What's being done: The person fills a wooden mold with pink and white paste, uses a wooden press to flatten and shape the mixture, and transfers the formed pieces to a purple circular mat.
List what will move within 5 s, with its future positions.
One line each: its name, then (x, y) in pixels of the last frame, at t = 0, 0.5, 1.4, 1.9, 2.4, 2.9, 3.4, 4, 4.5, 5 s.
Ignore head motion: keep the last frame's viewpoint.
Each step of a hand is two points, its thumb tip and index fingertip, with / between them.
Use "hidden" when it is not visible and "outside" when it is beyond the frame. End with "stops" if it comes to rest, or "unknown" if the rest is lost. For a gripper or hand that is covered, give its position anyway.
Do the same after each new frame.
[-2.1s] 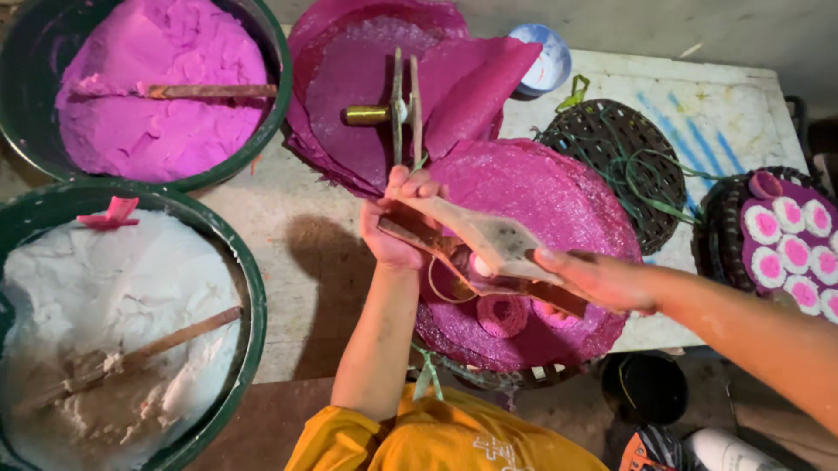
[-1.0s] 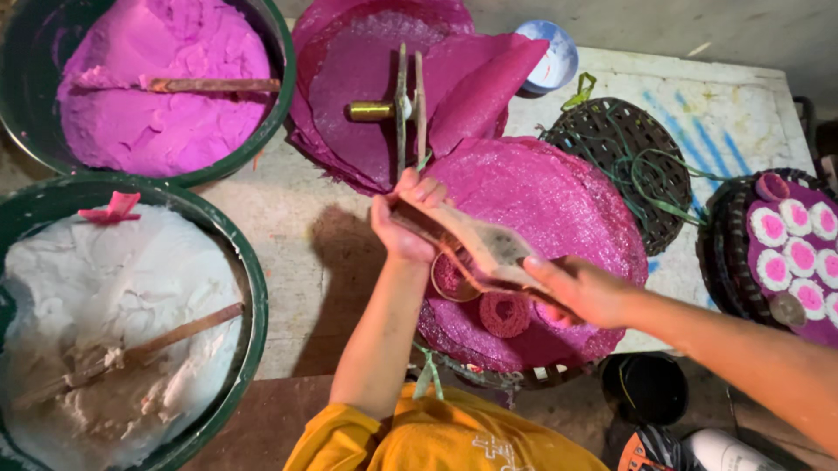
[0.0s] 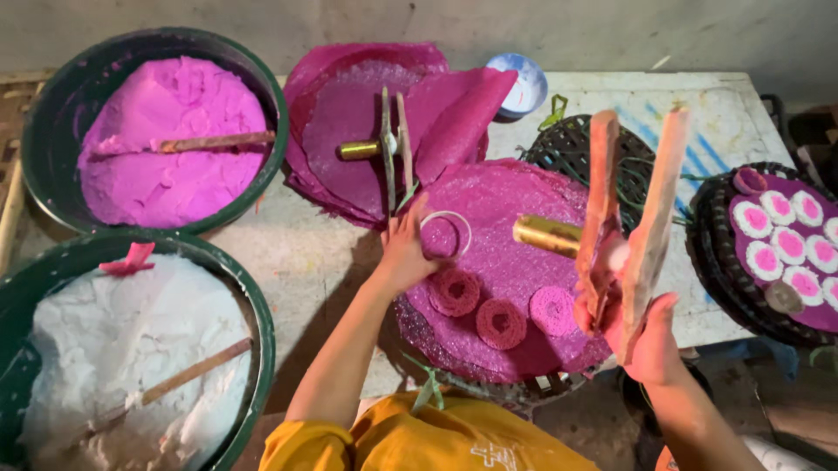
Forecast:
wooden dough press with brass nozzle: (615, 249) (475, 236) (431, 199) (447, 188) (487, 165) (593, 231) (532, 387) (465, 469) (299, 346) (228, 330)
thin pale ring mold: (444, 235) (433, 241) (433, 241) (433, 241) (433, 241) (440, 235) (463, 201) stops
left hand: (457, 270)/(424, 195) (356, 160)/(409, 162) (333, 152)/(360, 163) (357, 142)/(385, 151) (414, 219)/(409, 193) (458, 260)/(419, 197) (537, 381)/(575, 349) (410, 466)/(422, 444) (294, 399)/(319, 372) (231, 376)/(243, 362)
right hand: (685, 296)/(588, 282) (524, 235)/(514, 278) (469, 203)/(475, 227) (490, 192)/(502, 217) (524, 194)/(514, 217) (624, 283)/(562, 279) (597, 412)/(604, 366) outside/(575, 464) (366, 299)/(344, 271) (254, 355)/(221, 355)

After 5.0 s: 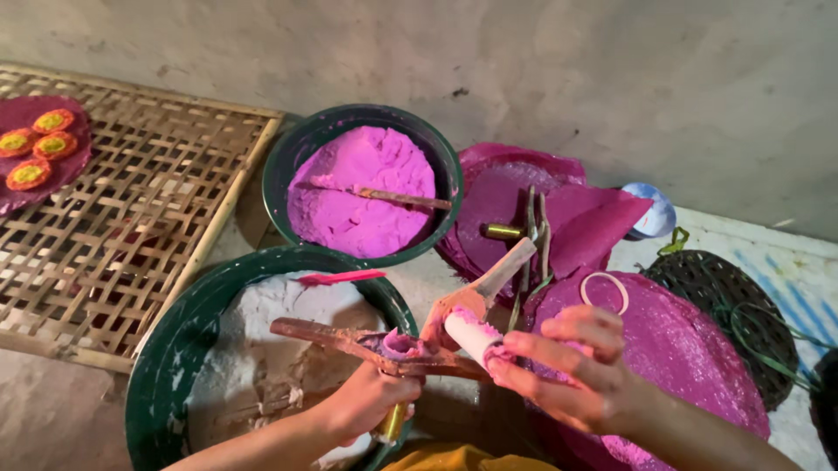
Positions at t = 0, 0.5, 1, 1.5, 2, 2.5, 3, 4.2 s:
wooden dough press with brass nozzle: (419, 347) (418, 335) (339, 318) (240, 317) (200, 223) (265, 176) (271, 188) (575, 247)
wooden spatula with pink paste: (390, 198) (390, 198) (390, 198) (383, 187) (366, 182) (362, 226) (416, 173) (643, 350)
left hand: (416, 388)/(425, 379) (417, 371)/(438, 354) (349, 356)/(352, 339) (263, 346)/(260, 325) (234, 244)/(227, 230) (287, 196)/(289, 199) (297, 191)/(263, 168) (587, 267)/(578, 217)
right hand: (502, 375)/(496, 368) (502, 345)/(504, 325) (473, 272)/(462, 272) (436, 206)/(430, 186) (379, 196)/(382, 180) (388, 236)/(362, 225) (458, 189)/(426, 171) (647, 370)/(631, 335)

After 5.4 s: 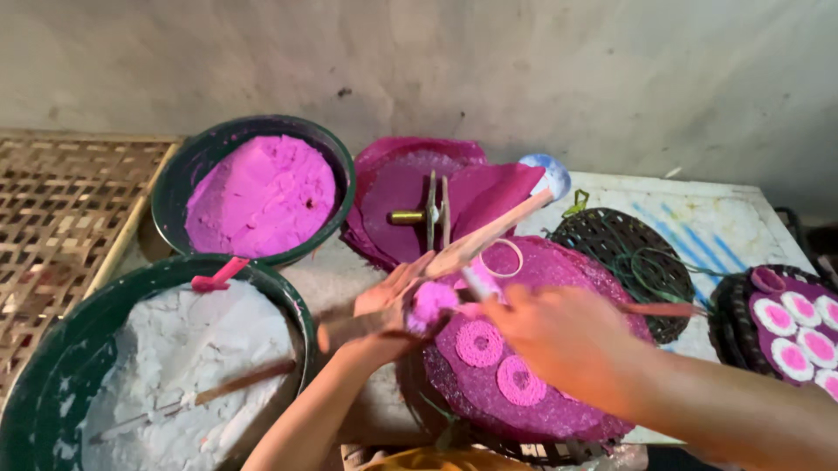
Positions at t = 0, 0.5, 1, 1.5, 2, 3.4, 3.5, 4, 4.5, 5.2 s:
wooden dough press with brass nozzle: (426, 288) (418, 288) (394, 286) (316, 261) (275, 255) (461, 400) (488, 376) (637, 382) (654, 384) (623, 359)
thin pale ring mold: (500, 258) (500, 258) (500, 258) (500, 258) (500, 258) (500, 258) (500, 258) (500, 258) (500, 258) (475, 297)
wooden spatula with pink paste: (550, 309) (543, 313) (557, 301) (469, 278) (400, 275) (222, 225) stops
purple circular mat: (534, 338) (534, 338) (534, 338) (534, 338) (534, 338) (534, 338) (534, 338) (517, 341) (514, 346) (539, 337)
left hand: (426, 303)/(428, 274) (432, 313)/(417, 258) (405, 317)/(391, 255) (350, 276)/(318, 243) (300, 270)/(280, 241) (477, 419)/(485, 405) (498, 410)/(510, 400) (429, 275)/(425, 278) (428, 325)/(423, 326) (457, 301)/(457, 280)
right hand: (524, 329)/(496, 301) (501, 332)/(482, 308) (526, 333)/(491, 300) (479, 308)/(444, 267) (390, 298)/(374, 273) (499, 422)/(511, 368) (521, 416)/(543, 338) (585, 459)/(601, 418) (606, 450)/(611, 415) (591, 432)/(592, 391)

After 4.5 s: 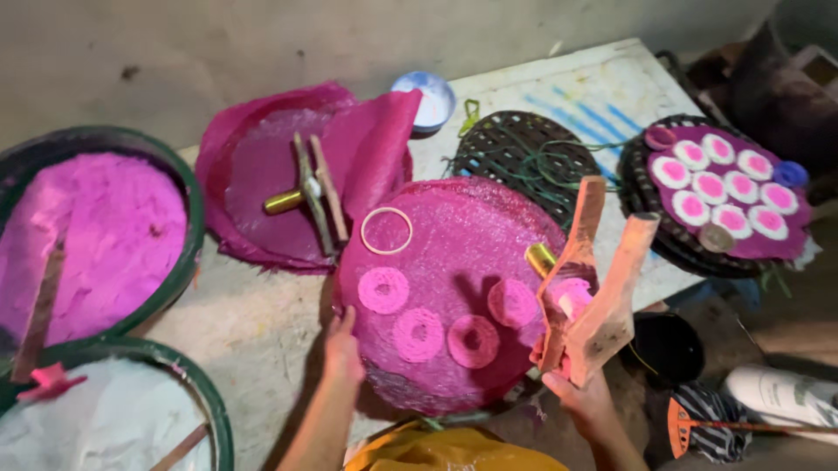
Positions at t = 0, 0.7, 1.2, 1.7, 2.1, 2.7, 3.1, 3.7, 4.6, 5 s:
wooden dough press with brass nozzle: (579, 298) (546, 282) (509, 282) (411, 316) (410, 256) (387, 264) (379, 244) (477, 210) (593, 264) (581, 281)
thin pale ring mold: (386, 230) (381, 275) (389, 278) (373, 283) (373, 283) (373, 283) (373, 283) (373, 283) (425, 282) (448, 295)
left hand: (352, 311)/(351, 309) (366, 286)/(358, 262) (382, 299)/(371, 263) (288, 265)/(346, 226) (294, 242)/(304, 215) (285, 235)/(298, 227) (276, 208)/(293, 204) (367, 241)/(376, 210) (427, 319)/(421, 245) (461, 319)/(448, 243)
right hand: (550, 379)/(548, 340) (533, 366)/(526, 322) (514, 371)/(506, 334) (492, 322)/(456, 358) (472, 249)/(462, 287) (434, 253)/(454, 293) (424, 247)/(448, 277) (530, 222)/(509, 253) (650, 308)/(566, 299) (642, 325)/(567, 323)

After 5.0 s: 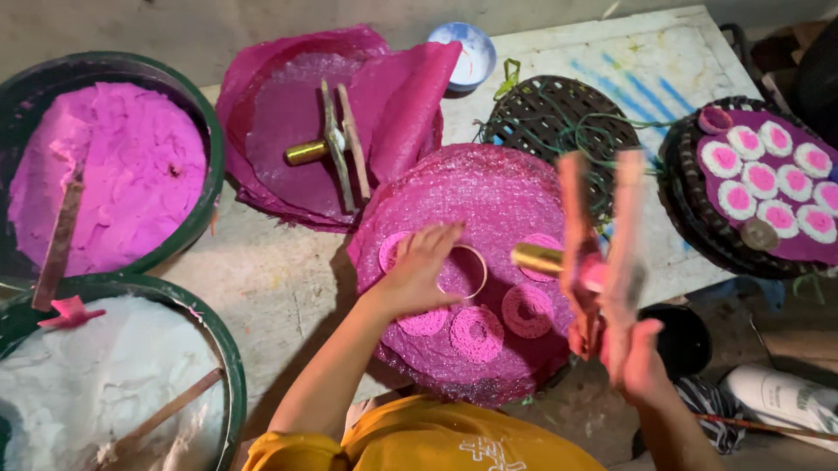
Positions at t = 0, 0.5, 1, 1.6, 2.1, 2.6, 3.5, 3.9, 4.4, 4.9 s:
wooden dough press with brass nozzle: (598, 271) (475, 248) (470, 242) (479, 247) (614, 229) (668, 281) (294, 426) outside outside outside
thin pale ring mold: (458, 272) (455, 271) (455, 271) (455, 271) (459, 272) (485, 234) (479, 259) stops
wooden spatula with pink paste: (63, 233) (63, 233) (63, 233) (63, 233) (63, 233) (63, 233) (63, 233) (63, 233) (86, 232) (106, 232)
left hand: (469, 298)/(463, 219) (350, 183)/(388, 195) (367, 191)/(389, 206) (389, 195)/(406, 207) (464, 304)/(463, 232) (481, 268)/(490, 189) outside outside outside (1, 438)/outside
right hand: (658, 322)/(577, 312) (526, 249)/(533, 292) (511, 248)/(521, 267) (527, 255)/(536, 270) (668, 270)/(601, 277) (708, 342)/(631, 325) outside/(376, 453) outside/(114, 460) outside (93, 243)/(116, 234)

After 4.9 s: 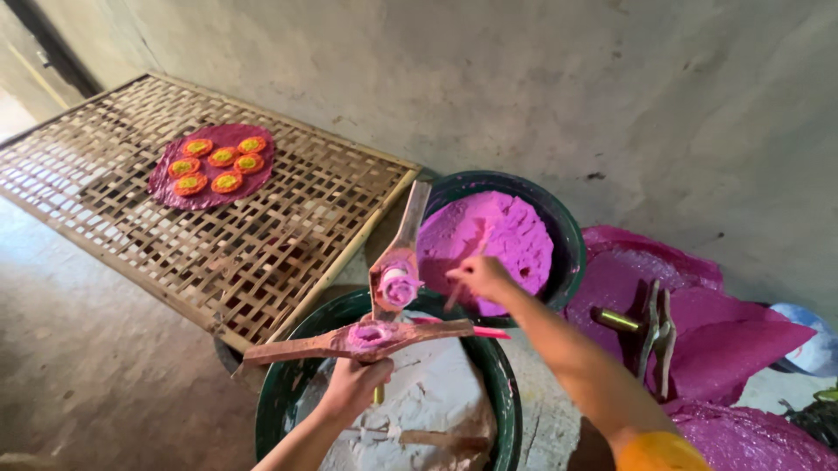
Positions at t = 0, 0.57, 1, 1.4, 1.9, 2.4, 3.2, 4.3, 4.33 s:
wooden dough press with brass nozzle: (380, 321) (435, 312) (520, 318) (575, 341) (619, 303) (634, 317) (495, 263) outside outside
wooden spatula with pink paste: (467, 272) (550, 321) (635, 383) (693, 417) (690, 417) (660, 400) (665, 361) (531, 280) (531, 280)
left hand: (390, 364)/(390, 338) (432, 357)/(447, 325) (519, 344)/(518, 305) (585, 366)/(580, 315) (625, 325)/(632, 286) (626, 336)/(639, 291) (500, 285)/(496, 244) outside outside
right hand: (457, 274)/(466, 276) (582, 353)/(564, 328) (669, 407)/(632, 374) (707, 455)/(673, 406) outside/(713, 431) (702, 451)/(689, 403) (721, 420)/(688, 359) outside outside

